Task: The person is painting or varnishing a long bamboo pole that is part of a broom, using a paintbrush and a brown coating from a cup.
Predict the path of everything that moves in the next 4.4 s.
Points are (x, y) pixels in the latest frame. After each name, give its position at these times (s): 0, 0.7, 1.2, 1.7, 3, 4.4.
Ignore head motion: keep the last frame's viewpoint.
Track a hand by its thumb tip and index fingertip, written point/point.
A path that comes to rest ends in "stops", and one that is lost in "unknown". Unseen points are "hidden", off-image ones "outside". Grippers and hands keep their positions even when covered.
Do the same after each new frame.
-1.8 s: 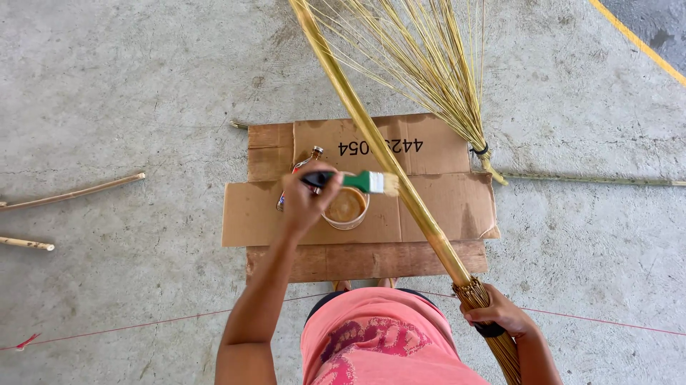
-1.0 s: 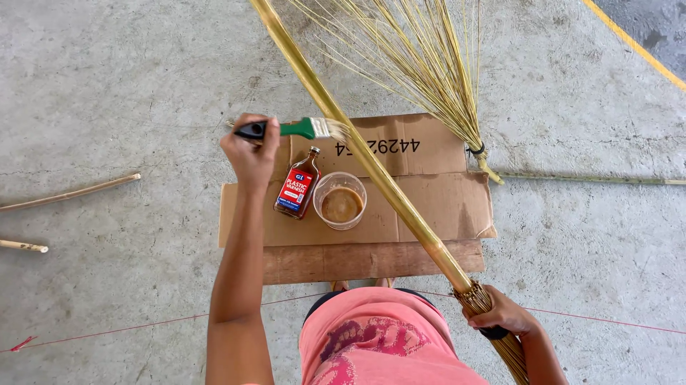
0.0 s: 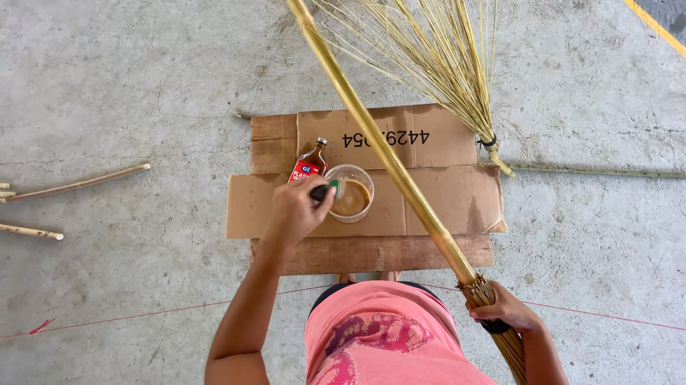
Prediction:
broom with long yellow bamboo handle: (404, 183) (423, 181) (423, 180) (424, 180) (411, 184) (385, 195)
green and black paintbrush: (332, 189) (353, 192) (344, 195) (340, 192) (333, 132) (257, 66)
left hand: (330, 185)/(323, 184) (346, 198)/(360, 189) (342, 200)/(346, 193) (330, 196)/(339, 196) (305, 123)/(308, 122) (248, 65)/(241, 61)
right hand: (472, 315)/(471, 298) (470, 312)/(470, 288) (467, 307)/(470, 286) (467, 305)/(471, 284) (465, 317)/(460, 288) (471, 332)/(469, 303)

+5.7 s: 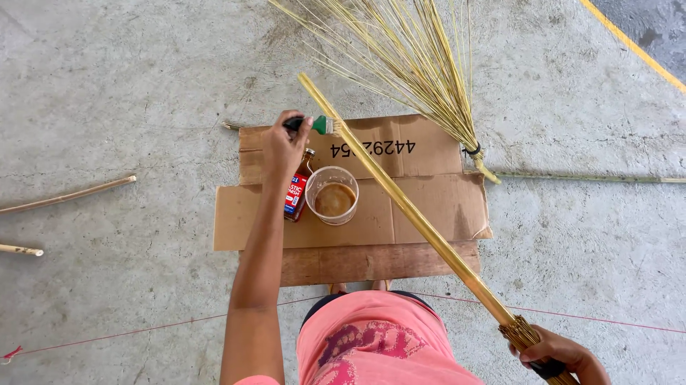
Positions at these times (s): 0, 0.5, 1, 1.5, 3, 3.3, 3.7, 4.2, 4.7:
broom with long yellow bamboo handle: (427, 229) (441, 228) (443, 232) (447, 234) (447, 228) (446, 225) (448, 225) (445, 221) (444, 220)
green and black paintbrush: (316, 125) (336, 131) (348, 144) (353, 146) (338, 188) (343, 188) (345, 191) (336, 184) (337, 193)
left hand: (311, 119)/(304, 119) (334, 130)/(327, 127) (342, 145)/(342, 141) (349, 148)/(350, 143) (340, 187)/(339, 181) (349, 191)/(346, 186) (351, 195)/(349, 190) (341, 188)/(337, 186) (333, 199)/(336, 194)
right hand: (519, 353)/(510, 341) (525, 348)/(538, 323) (538, 354)/(541, 335) (545, 358)/(547, 341) (542, 348)/(546, 328) (539, 343)/(540, 319) (539, 342)/(542, 319) stops

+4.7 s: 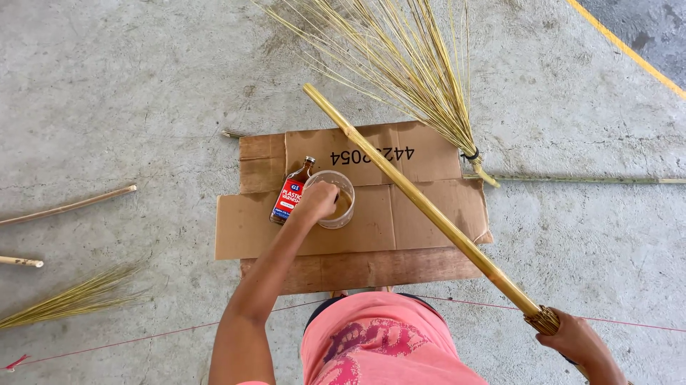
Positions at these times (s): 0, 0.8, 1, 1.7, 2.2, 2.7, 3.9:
green and black paintbrush: (336, 198) (311, 176) (299, 177) (305, 177) (309, 156) (362, 148) (344, 128)
left hand: (331, 204)/(335, 198) (300, 181)/(300, 169) (275, 164)/(275, 161) (281, 162)/(281, 169) (279, 141)/(282, 154) (358, 139)/(354, 141) (353, 126)/(345, 126)
right hand: (537, 338)/(541, 316) (536, 341)/(541, 320) (536, 341)/(541, 319) (533, 339)/(537, 320) (531, 340)/(536, 319) (532, 342)/(535, 318) (538, 354)/(542, 334)

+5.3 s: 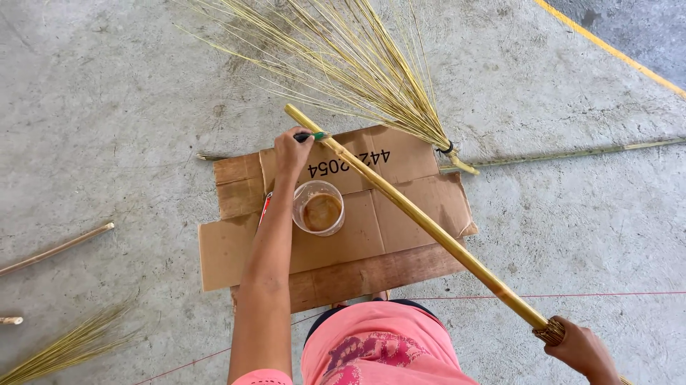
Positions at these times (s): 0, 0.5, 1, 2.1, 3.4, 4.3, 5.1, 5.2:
broom with long yellow bamboo handle: (437, 234) (435, 224) (427, 212) (435, 202) (371, 178) (356, 162) (340, 160) (340, 158)
green and black paintbrush: (314, 136) (282, 129) (289, 128) (270, 161) (253, 210) (293, 170) (261, 136) (245, 126)
left hand: (311, 135)/(309, 131) (276, 130)/(273, 126) (285, 134)/(284, 129) (256, 168)/(255, 162) (235, 224)/(225, 217) (284, 173)/(271, 168) (262, 133)/(254, 132) (245, 124)/(235, 124)
right hand: (545, 347)/(548, 326) (537, 358)/(538, 342) (539, 355)/(539, 338) (535, 328)/(542, 312) (446, 309)/(455, 293) (434, 290)/(442, 269) (428, 290)/(431, 270) (429, 290)/(434, 273)

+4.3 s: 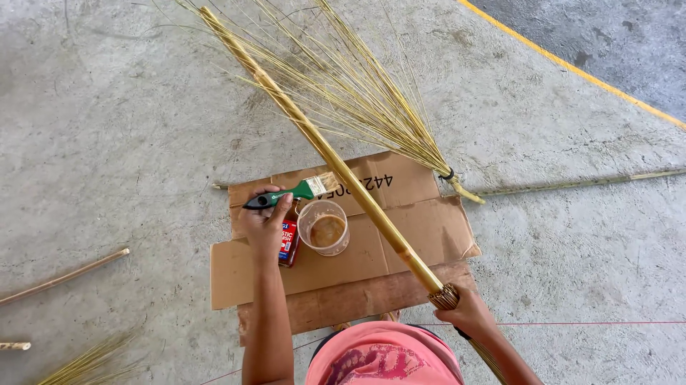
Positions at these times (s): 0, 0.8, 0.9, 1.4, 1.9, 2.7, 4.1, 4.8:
broom with long yellow bamboo handle: (357, 190) (342, 188) (341, 187) (334, 189) (339, 183) (333, 185) (339, 189) (335, 193)
green and black paintbrush: (297, 192) (269, 164) (256, 155) (274, 170) (282, 175) (297, 197) (336, 205) (301, 185)
left hand: (288, 196)/(277, 191) (270, 161)/(263, 161) (255, 153)/(247, 154) (275, 167)/(265, 166) (293, 178)/(284, 176) (304, 199)/(287, 198) (341, 194)/(333, 201) (317, 180)/(306, 185)
right hand: (436, 314)/(443, 293) (430, 313)/(433, 293) (431, 314)/(436, 297) (428, 311)/(433, 291) (424, 304)/(423, 283) (418, 303)/(421, 280) (418, 315)/(422, 297) (419, 316)/(423, 297)

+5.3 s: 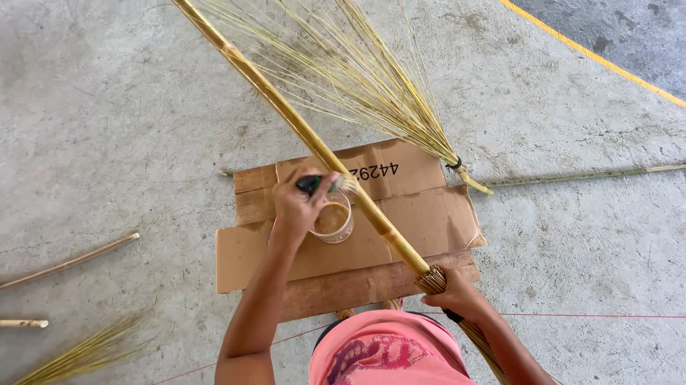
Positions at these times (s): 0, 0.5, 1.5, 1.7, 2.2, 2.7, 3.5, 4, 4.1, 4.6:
green and black paintbrush: (328, 184) (284, 150) (297, 182) (329, 215) (310, 195) (322, 205) (313, 227) (317, 208) (305, 198) (315, 206)
left hand: (335, 175)/(328, 181) (292, 141)/(283, 150) (302, 178)/(295, 183) (324, 212)/(322, 211) (317, 201)/(306, 195) (314, 205)/(309, 203) (298, 230)/(294, 227) (315, 215)/(309, 210) (304, 206)/(294, 199) (309, 210)/(303, 210)

